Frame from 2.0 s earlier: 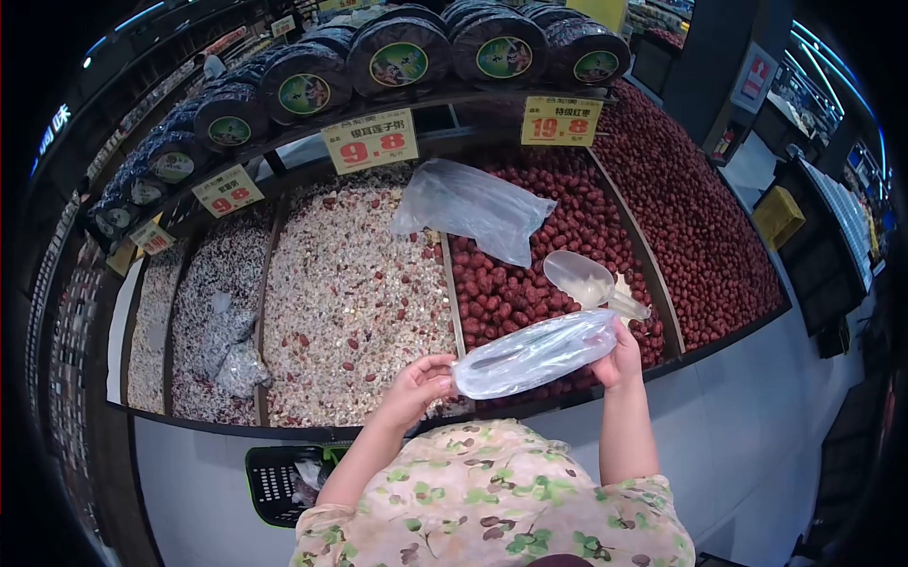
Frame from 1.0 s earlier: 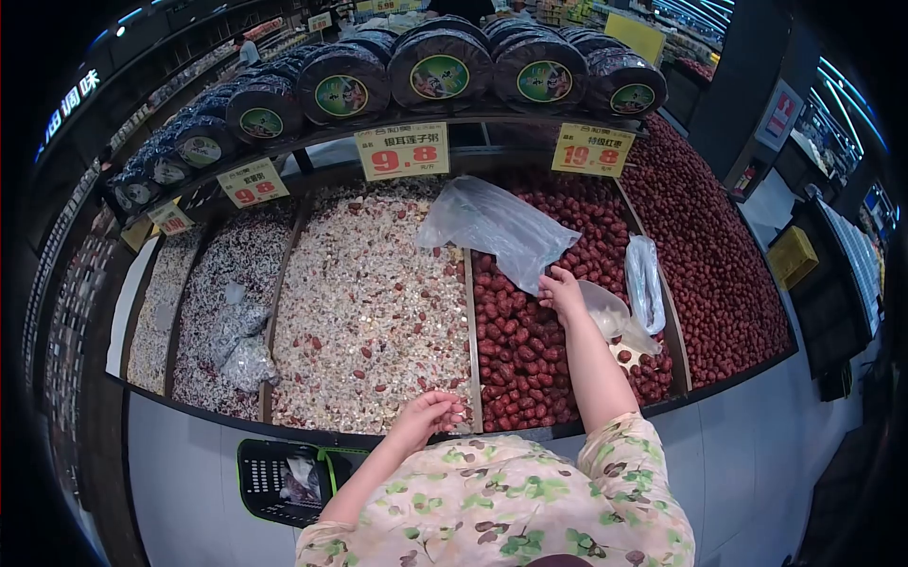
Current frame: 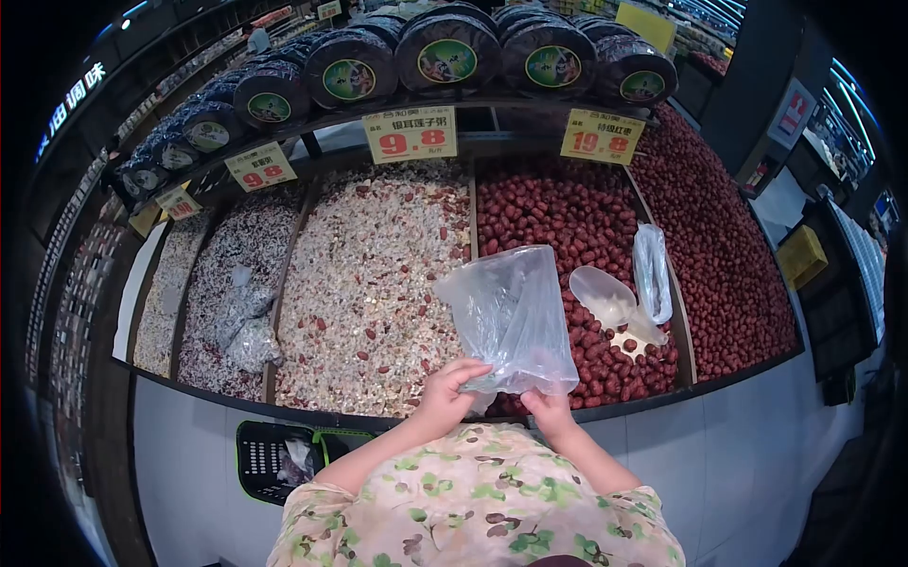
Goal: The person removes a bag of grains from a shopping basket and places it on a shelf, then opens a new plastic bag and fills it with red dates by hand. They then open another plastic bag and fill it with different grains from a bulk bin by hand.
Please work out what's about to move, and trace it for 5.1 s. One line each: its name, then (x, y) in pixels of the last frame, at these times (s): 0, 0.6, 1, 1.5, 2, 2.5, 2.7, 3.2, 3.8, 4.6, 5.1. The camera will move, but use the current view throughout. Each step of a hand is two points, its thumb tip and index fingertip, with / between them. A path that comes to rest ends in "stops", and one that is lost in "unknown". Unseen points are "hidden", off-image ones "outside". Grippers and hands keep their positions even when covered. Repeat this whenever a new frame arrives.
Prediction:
clear plastic bag with green print: (511, 320) (516, 362) (445, 401) (446, 407) (446, 402) (451, 408) (472, 393) (488, 285) (483, 225) stops
left hand: (472, 391)/(487, 368) (469, 403)/(480, 386) (432, 429)/(459, 402) (394, 397)/(408, 381) (392, 382)/(401, 378) (397, 377)/(400, 370) (410, 396)/(411, 380) (371, 378)/(371, 367) (317, 410)/(307, 403) (285, 401)/(255, 398) (292, 405)/(257, 396)
right hand: (522, 394)/(533, 355) (566, 376)/(568, 377) (524, 396)/(524, 381) (504, 414)/(498, 400) (500, 425)/(493, 410) (507, 439)/(497, 419) (540, 378)/(529, 371) (551, 290)/(543, 286) (475, 331)/(479, 308) (456, 388)/(446, 369) (459, 386)/(446, 365)

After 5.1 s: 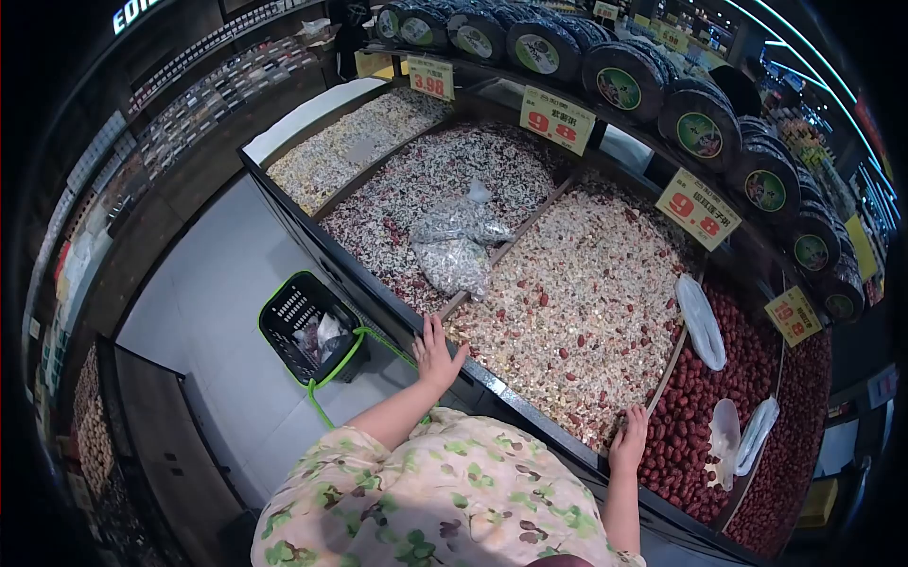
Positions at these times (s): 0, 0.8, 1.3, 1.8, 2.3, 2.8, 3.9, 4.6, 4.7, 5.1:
left hand: (466, 348)/(435, 315) (454, 353)/(438, 315) (426, 324)/(430, 306) (332, 237)/(332, 224) (331, 214)/(322, 196) (329, 217)/(324, 199) (327, 220)/(323, 201) (334, 205)/(330, 190) stops
right hand: (624, 432)/(630, 411) (626, 431)/(630, 409) (627, 432)/(633, 409) (490, 358)/(503, 336) (462, 332)/(481, 313) (461, 330)/(483, 310) (498, 279)/(508, 257) (530, 271)/(544, 267) (539, 274)/(553, 271) (589, 265)/(595, 268)

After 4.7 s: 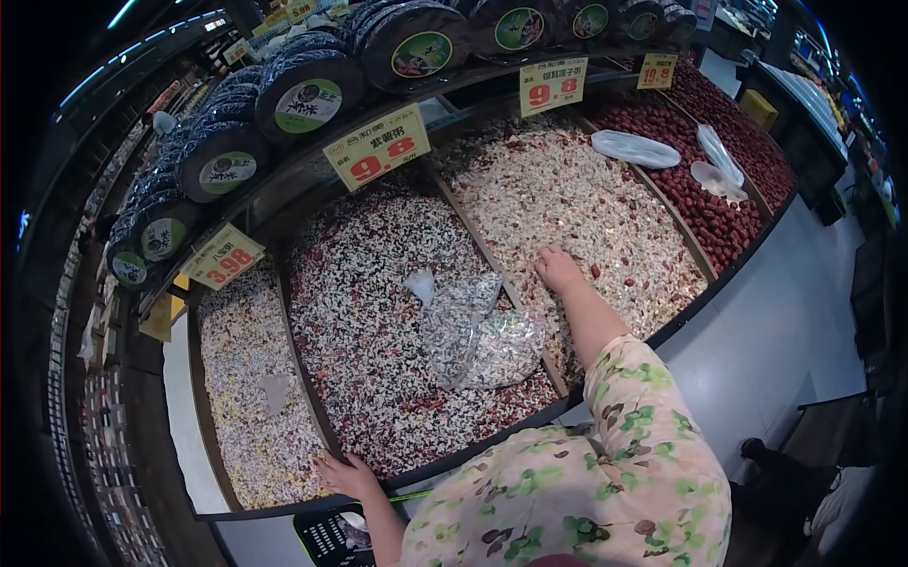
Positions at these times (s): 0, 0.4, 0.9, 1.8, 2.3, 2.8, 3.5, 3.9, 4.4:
right hand: (540, 266)/(540, 252) (551, 214)/(551, 211) (470, 206)/(470, 195) (523, 198)/(522, 191) (518, 258)/(508, 244) (554, 285)/(549, 264) (570, 296)/(567, 283) (648, 267)/(665, 256) (647, 232)/(653, 224)

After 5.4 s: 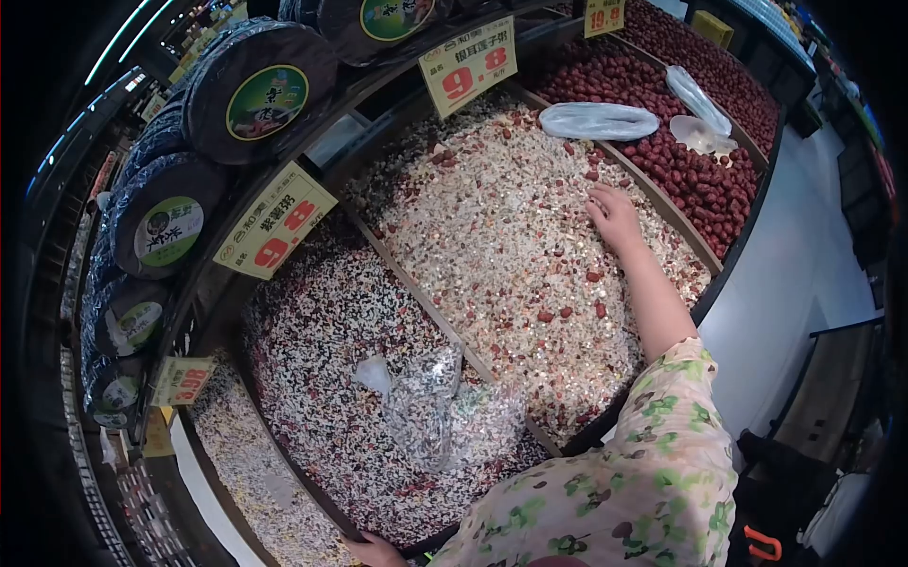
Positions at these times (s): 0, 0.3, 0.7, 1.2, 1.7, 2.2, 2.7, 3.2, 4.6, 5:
right hand: (589, 207)/(593, 189) (591, 193)/(604, 170) (590, 219)/(594, 206) (645, 247)/(659, 232) (598, 245)/(612, 228) (464, 291)/(456, 261) (424, 278)/(406, 262) (415, 237)/(405, 220) (474, 341)/(458, 324) (520, 337)/(505, 316)

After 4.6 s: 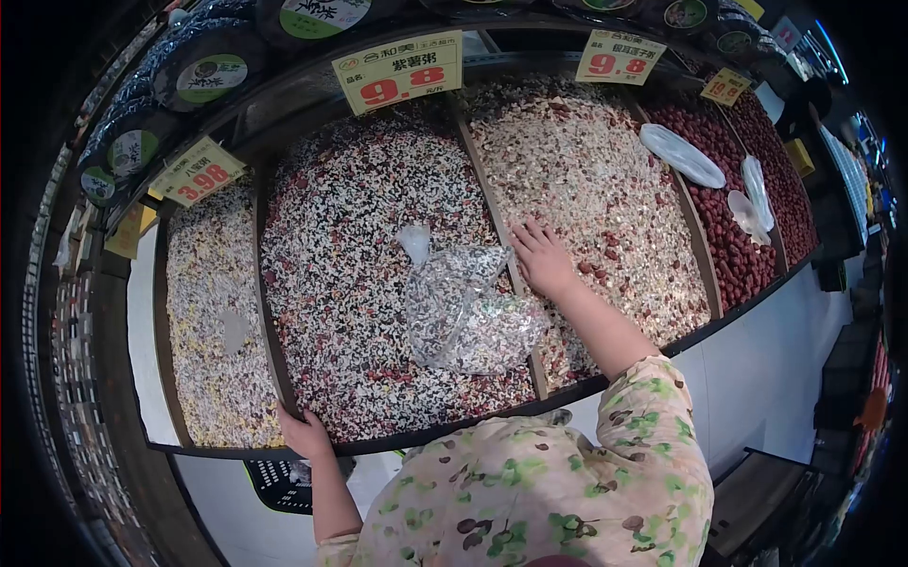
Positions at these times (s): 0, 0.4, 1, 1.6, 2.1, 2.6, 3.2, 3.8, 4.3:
knotted bag of dark mixed grains: (447, 295) (447, 295) (447, 295) (447, 295) (447, 295) (447, 295) (439, 305) (449, 339) (436, 345)
right hand: (519, 258)/(513, 237) (565, 270)/(562, 246) (550, 257)/(543, 236) (541, 343)/(539, 317) (571, 283)/(567, 258) (562, 286)/(557, 271) (440, 289)/(433, 268) (474, 365)/(470, 356) (435, 340)/(438, 328)

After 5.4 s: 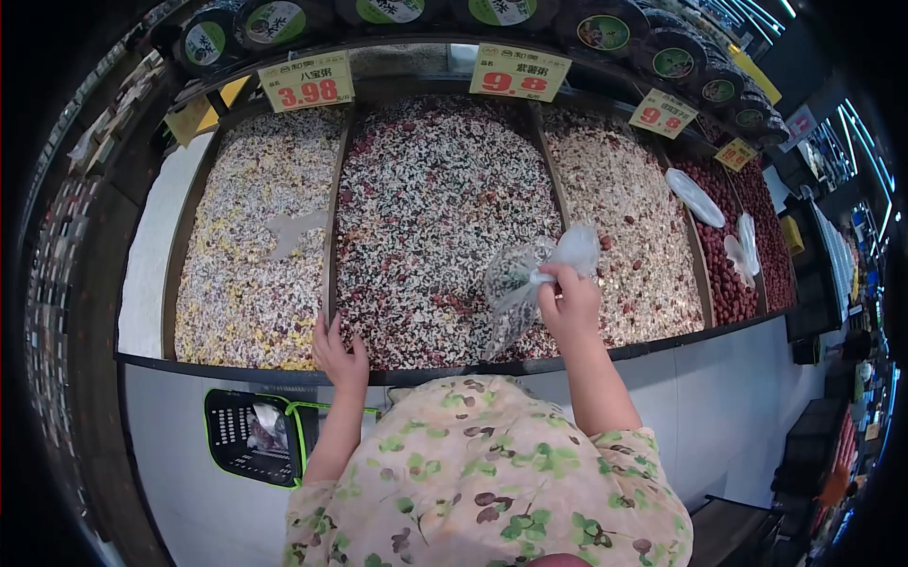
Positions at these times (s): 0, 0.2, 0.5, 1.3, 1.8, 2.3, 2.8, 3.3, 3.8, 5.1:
knotted bag of dark mixed grains: (516, 292) (496, 345) (492, 352) (484, 351) (484, 354) (483, 355) (480, 359) (476, 358) (481, 361) (487, 362)
left hand: (353, 337)/(336, 315) (433, 349)/(433, 323) (487, 343)/(488, 323) (474, 338)/(475, 322) (468, 343)/(470, 332) (469, 342)/(472, 329) (467, 347)/(465, 341) (465, 342)/(461, 335) (470, 348)/(468, 341) (472, 351)/(471, 339)
right hand: (546, 281)/(546, 268) (512, 320)/(509, 307) (499, 330)/(499, 316) (487, 327)/(487, 317) (481, 335)/(481, 321) (482, 335)/(479, 320) (480, 335)/(470, 322) (474, 332)/(472, 317) (479, 329)/(469, 322) (489, 338)/(484, 324)

